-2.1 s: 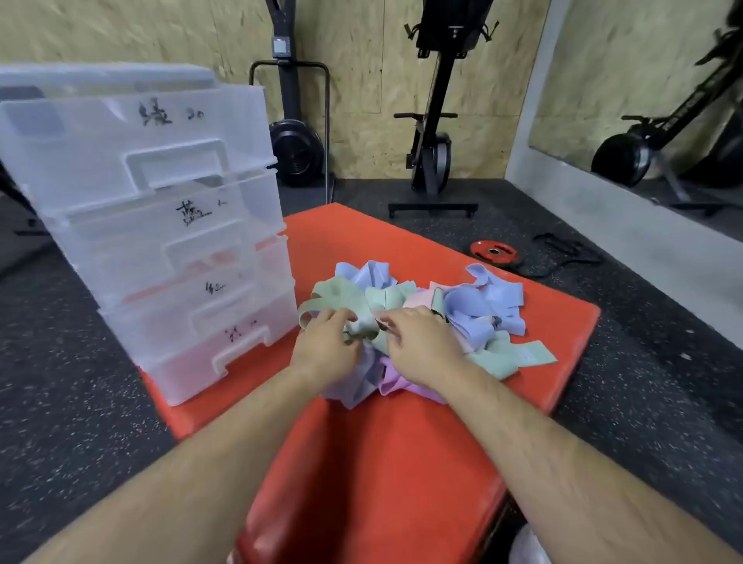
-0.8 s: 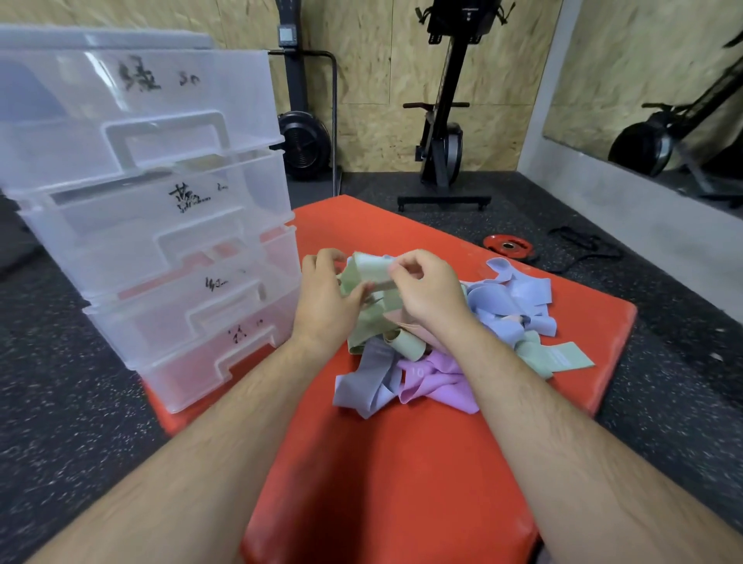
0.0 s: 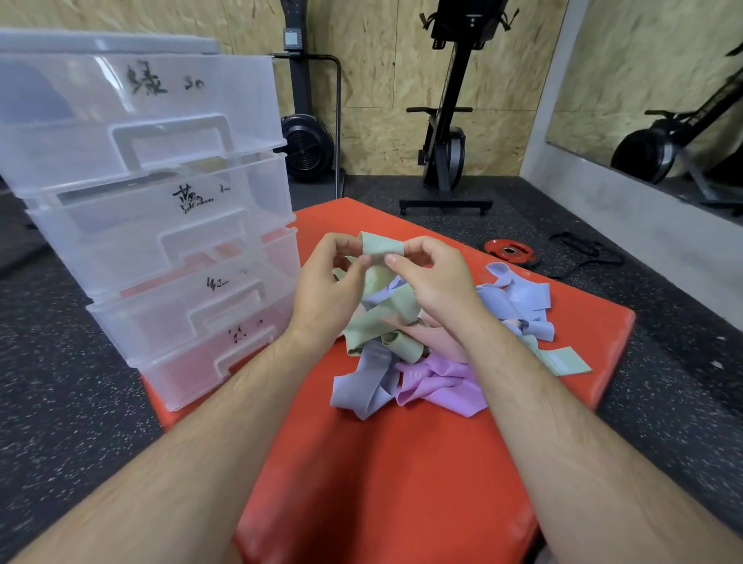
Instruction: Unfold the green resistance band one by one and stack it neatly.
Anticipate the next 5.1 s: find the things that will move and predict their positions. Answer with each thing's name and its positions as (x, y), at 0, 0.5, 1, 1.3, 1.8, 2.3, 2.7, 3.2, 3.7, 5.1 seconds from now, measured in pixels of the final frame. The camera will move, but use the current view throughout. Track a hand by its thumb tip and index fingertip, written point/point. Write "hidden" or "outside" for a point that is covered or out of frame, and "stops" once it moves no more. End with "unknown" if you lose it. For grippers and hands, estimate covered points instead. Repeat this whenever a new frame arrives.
green resistance band: (378, 256) (394, 262) (410, 282) (373, 322) (348, 321) (336, 300) (342, 293) (391, 425) (381, 443) (380, 450)
left hand: (366, 257)/(362, 250) (370, 253)/(375, 252) (350, 261)/(340, 269) (385, 251)/(379, 266) (323, 297)/(348, 268) (321, 280)/(323, 278) (281, 250)/(282, 255) (292, 423)/(272, 425) (284, 445)/(264, 426) (326, 323)/(322, 312)
right hand: (391, 258)/(393, 259) (418, 219)/(417, 228) (427, 250)/(438, 258) (381, 295)/(385, 294) (353, 301)/(348, 278) (332, 304)/(333, 292) (375, 339)/(391, 336) (472, 426)/(480, 418) (486, 452)/(484, 444) (344, 338)/(341, 315)

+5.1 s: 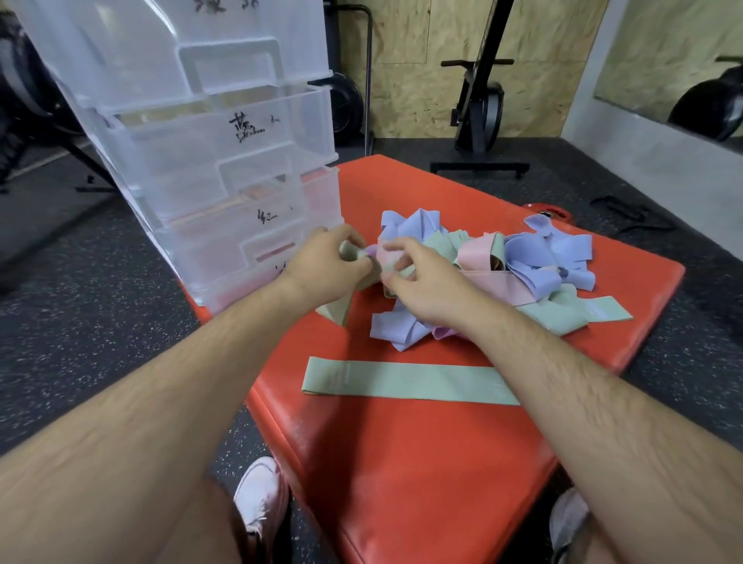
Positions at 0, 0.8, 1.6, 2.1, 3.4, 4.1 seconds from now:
green resistance band: (342, 297) (386, 280) (419, 373) (418, 383) (412, 380) (412, 380)
green resistance band: (441, 245) (441, 245) (441, 245) (441, 245) (417, 261) (400, 245)
left hand: (368, 258)/(364, 248) (336, 288)/(339, 279) (326, 358)/(323, 353) (327, 368)/(328, 353) (373, 298)/(390, 291) (380, 240)/(378, 243)
right hand: (385, 272)/(382, 252) (430, 263)/(438, 272) (524, 368)/(519, 355) (514, 383)/(505, 361) (417, 285)/(409, 281) (398, 261)/(389, 241)

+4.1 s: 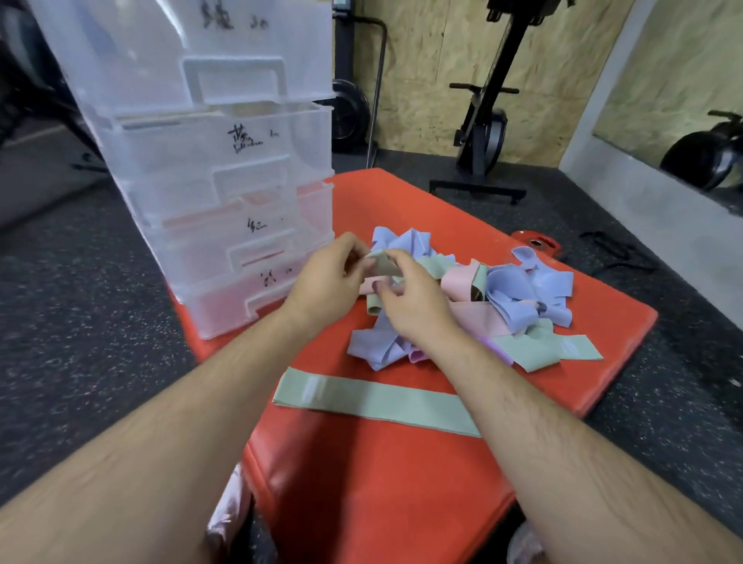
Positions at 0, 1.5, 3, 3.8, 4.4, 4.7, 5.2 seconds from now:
green resistance band: (383, 270) (380, 400) (389, 406) stops
green resistance band: hidden (415, 312) (415, 312) (399, 271) (392, 269) (409, 300) (406, 305)
left hand: (366, 260)/(364, 262) (307, 380)/(289, 373) (392, 331)/(397, 321) (380, 271)/(399, 253) (379, 265)/(375, 258) (401, 289)/(396, 270) (405, 264)/(404, 262)
right hand: (381, 282)/(375, 261) (456, 409)/(461, 402) (421, 331)/(416, 345) (434, 278)/(416, 266) (417, 271)/(423, 257) (427, 276)/(436, 264) (407, 298)/(407, 281)

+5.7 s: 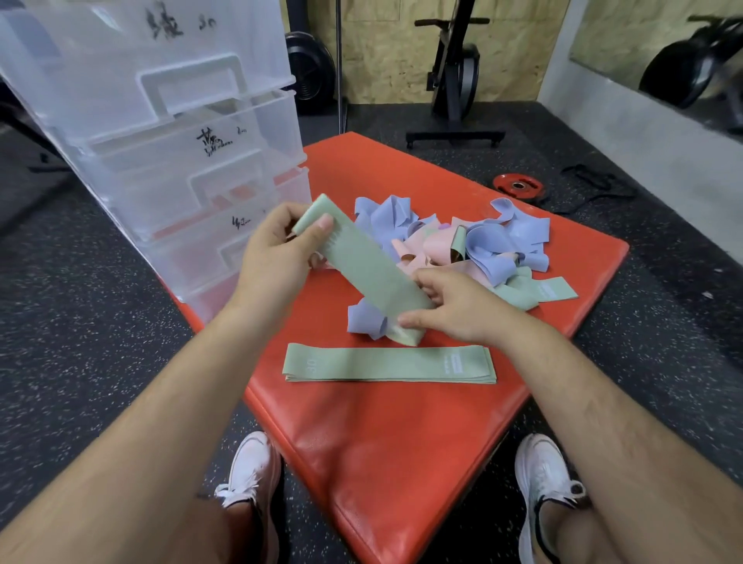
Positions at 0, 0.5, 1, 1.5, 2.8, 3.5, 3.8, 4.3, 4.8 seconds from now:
green resistance band: (365, 267) (386, 353) (386, 358) (388, 357) (394, 364) stops
green resistance band: (532, 291) (532, 291) (532, 291) (532, 291) (532, 291) (481, 270) (453, 259) (458, 270) (440, 232)
left hand: (327, 222)/(326, 225) (299, 350)/(285, 342) (304, 359)/(299, 337) (327, 380)/(337, 341) (474, 362)/(467, 323) (455, 301)/(448, 277) (453, 275)/(444, 256) (440, 254)/(439, 254) (406, 212)/(405, 211)
right hand: (397, 320)/(409, 306) (478, 352)/(477, 341) (467, 356)/(467, 344) (461, 393)/(454, 343) (507, 337)/(507, 318) (492, 265)/(477, 259) (461, 263)/(449, 252) (469, 307)/(465, 290) (469, 295)/(473, 265)

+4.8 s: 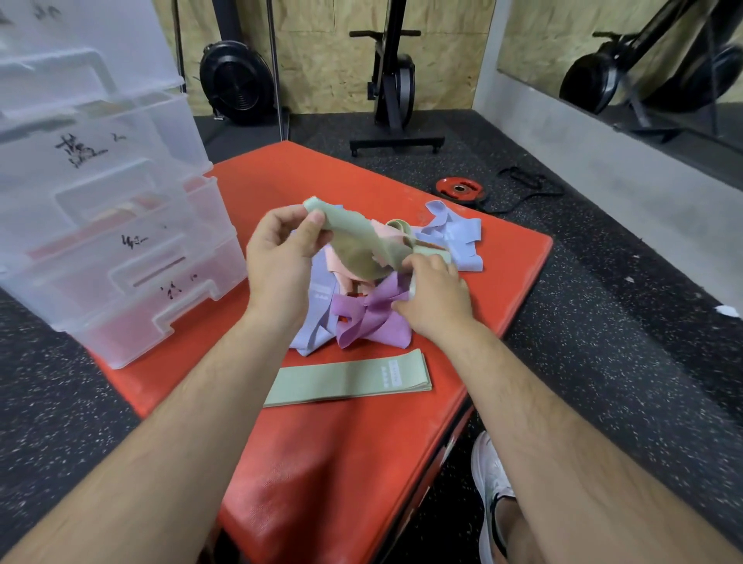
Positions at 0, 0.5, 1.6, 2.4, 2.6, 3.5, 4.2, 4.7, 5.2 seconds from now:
green resistance band: (358, 238) (335, 260) (314, 286) (288, 253) (269, 249) (318, 379) stops
left hand: (318, 219)/(317, 218) (312, 217)/(311, 216) (310, 247)/(311, 252) (251, 214)/(256, 216) (205, 205)/(211, 209) (213, 387)/(217, 371) (266, 408)/(277, 363) (290, 309)/(285, 309) (299, 284)/(307, 298)
right hand: (400, 300)/(403, 270) (357, 278)/(344, 255) (327, 257)/(325, 235) (310, 292)/(309, 287) (320, 292)/(334, 298) (389, 360)/(390, 353) (390, 401)/(374, 355) (321, 334)/(321, 317) (312, 322)/(312, 304)

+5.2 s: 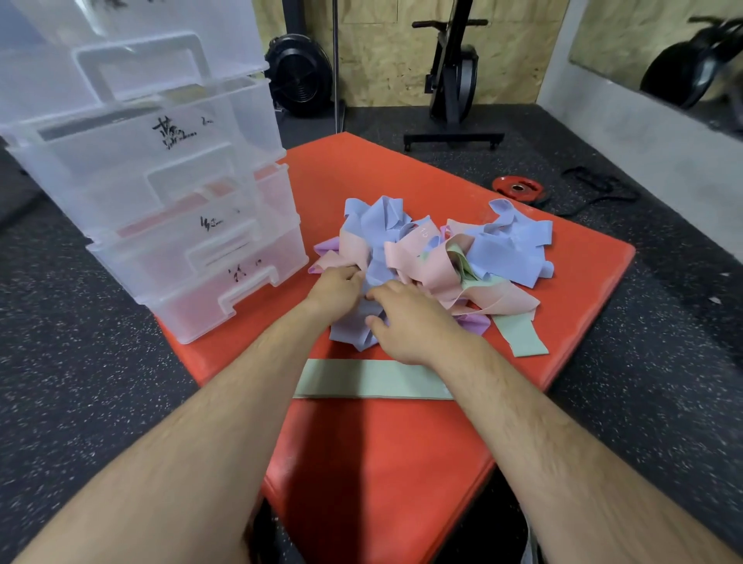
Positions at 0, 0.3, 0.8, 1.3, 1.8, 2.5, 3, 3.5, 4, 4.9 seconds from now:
green resistance band: (358, 274) (360, 250) (355, 206) (398, 206) (389, 298) (368, 271) (381, 327) (373, 379) (372, 383) (303, 379)
left hand: (358, 277)/(365, 292) (353, 250)/(364, 262) (336, 209)/(353, 192) (356, 230)/(372, 215) (391, 220)/(383, 214) (340, 230)/(343, 235) (271, 305)/(263, 302) (274, 373)/(268, 354) (297, 409)/(314, 361) (499, 397)/(491, 357)
right hand: (371, 317)/(370, 299) (387, 314)/(385, 291) (360, 279)/(360, 227) (432, 219)/(427, 219) (391, 264)/(375, 257) (365, 273)/(370, 269) (467, 332)/(460, 315) (452, 369)/(450, 356) (455, 410)/(439, 359) (539, 381)/(528, 354)

